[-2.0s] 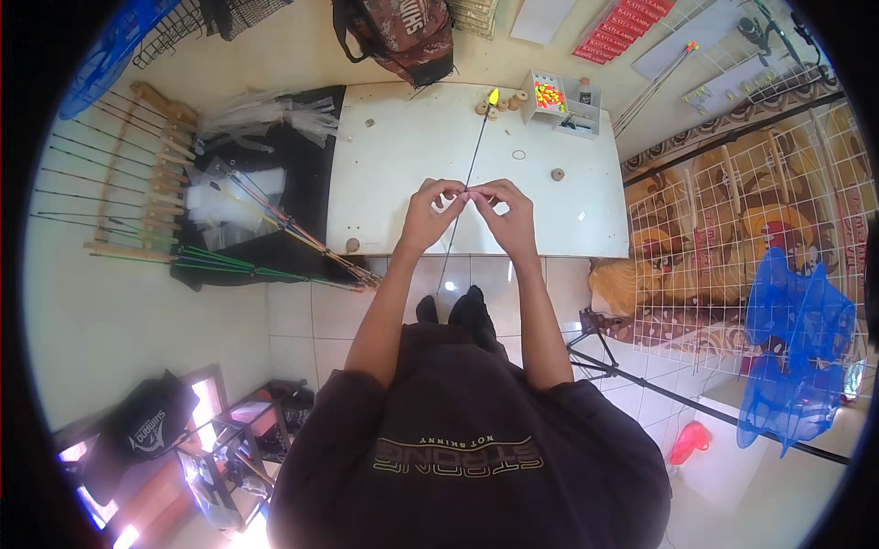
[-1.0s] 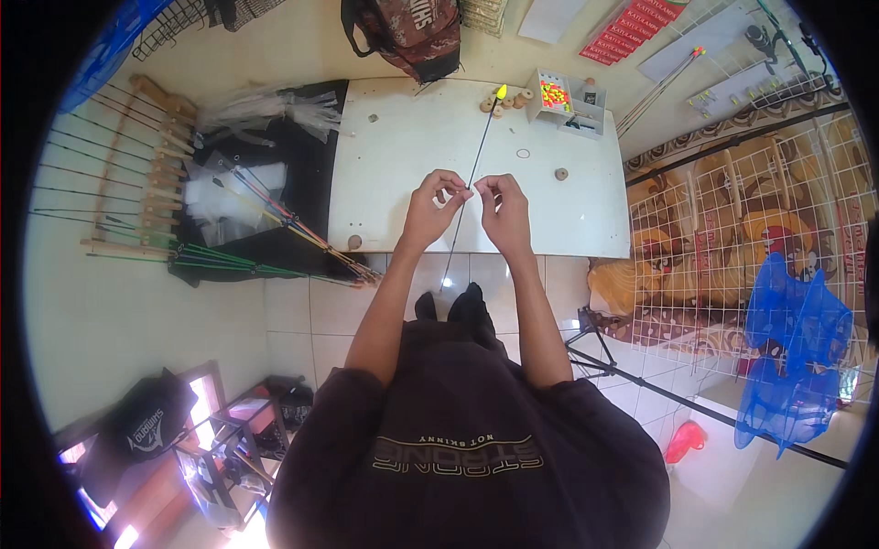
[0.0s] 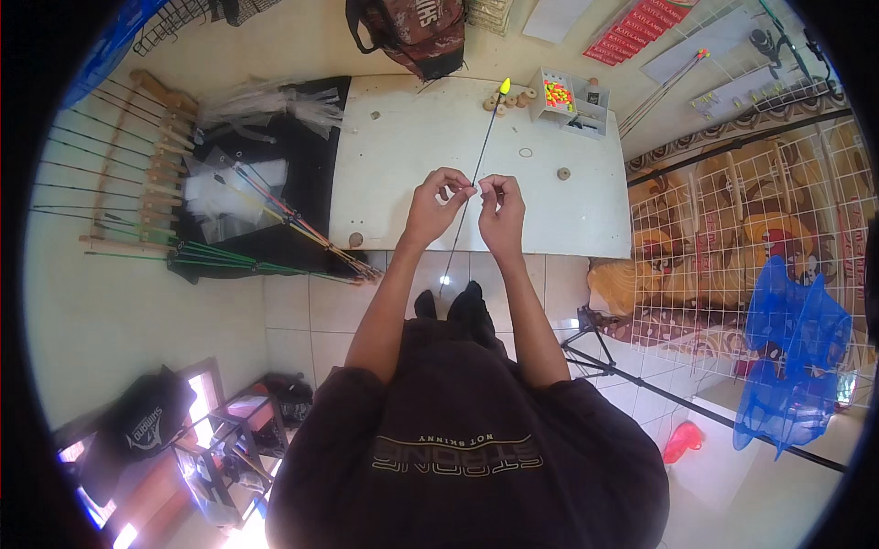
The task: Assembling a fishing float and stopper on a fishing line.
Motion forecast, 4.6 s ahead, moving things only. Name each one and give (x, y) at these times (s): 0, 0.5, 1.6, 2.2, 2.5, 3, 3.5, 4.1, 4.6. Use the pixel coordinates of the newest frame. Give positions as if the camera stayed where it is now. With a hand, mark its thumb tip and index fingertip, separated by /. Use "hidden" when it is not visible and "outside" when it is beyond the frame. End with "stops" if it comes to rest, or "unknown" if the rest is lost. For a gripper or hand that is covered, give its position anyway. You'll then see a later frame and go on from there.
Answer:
left hand: (471, 192)/(465, 185) (474, 193)/(466, 185) (484, 194)/(483, 183) stops

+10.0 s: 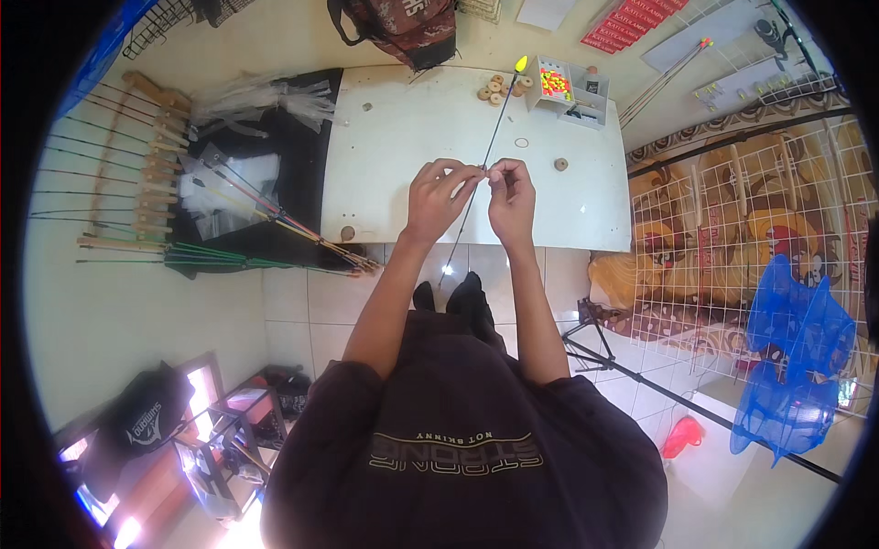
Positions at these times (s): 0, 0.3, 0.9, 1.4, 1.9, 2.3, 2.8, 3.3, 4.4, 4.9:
long blue float rod with yellow tip: (483, 169) (484, 171) (489, 171) (478, 174) (473, 172) (474, 170) (475, 172) (475, 175) (472, 181) (463, 181)
left hand: (472, 181)/(476, 173) (474, 180)/(478, 173) (477, 186)/(474, 174) (475, 183)/(472, 171) (466, 181)/(469, 175) (468, 184)/(472, 174) (471, 186)/(471, 176) (469, 190)/(468, 180) (470, 196)/(465, 182) (462, 193)/(460, 179)
right hand: (493, 172)/(493, 170) (493, 172)/(493, 170) (493, 173)/(493, 171) (489, 173)/(489, 171) (483, 172)/(484, 170) (483, 170)/(483, 170) (485, 170)/(485, 169) (487, 169)/(486, 171) (486, 173)/(484, 173) (474, 194)/(473, 189)

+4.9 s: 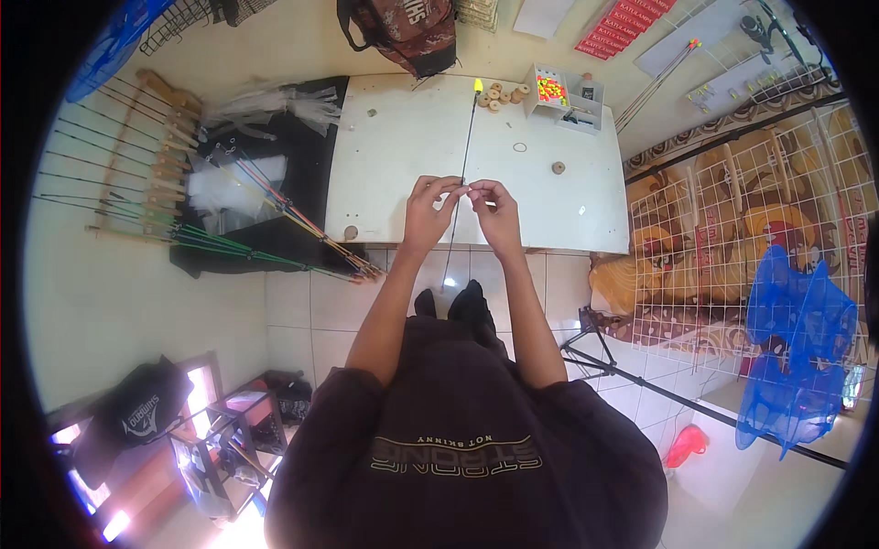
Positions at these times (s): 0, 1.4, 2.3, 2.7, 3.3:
long blue float rod with yellow tip: (463, 181) (473, 148) (473, 142) (480, 140) (479, 109)
left hand: (462, 192)/(459, 179) (477, 164)/(479, 154) (477, 164)/(480, 154) (475, 158)/(472, 129) (488, 144)/(490, 134)
right hand: (473, 194)/(472, 189) (467, 204)/(465, 192) (474, 197)/(473, 180) (476, 170)/(474, 159) (495, 167)/(493, 139)

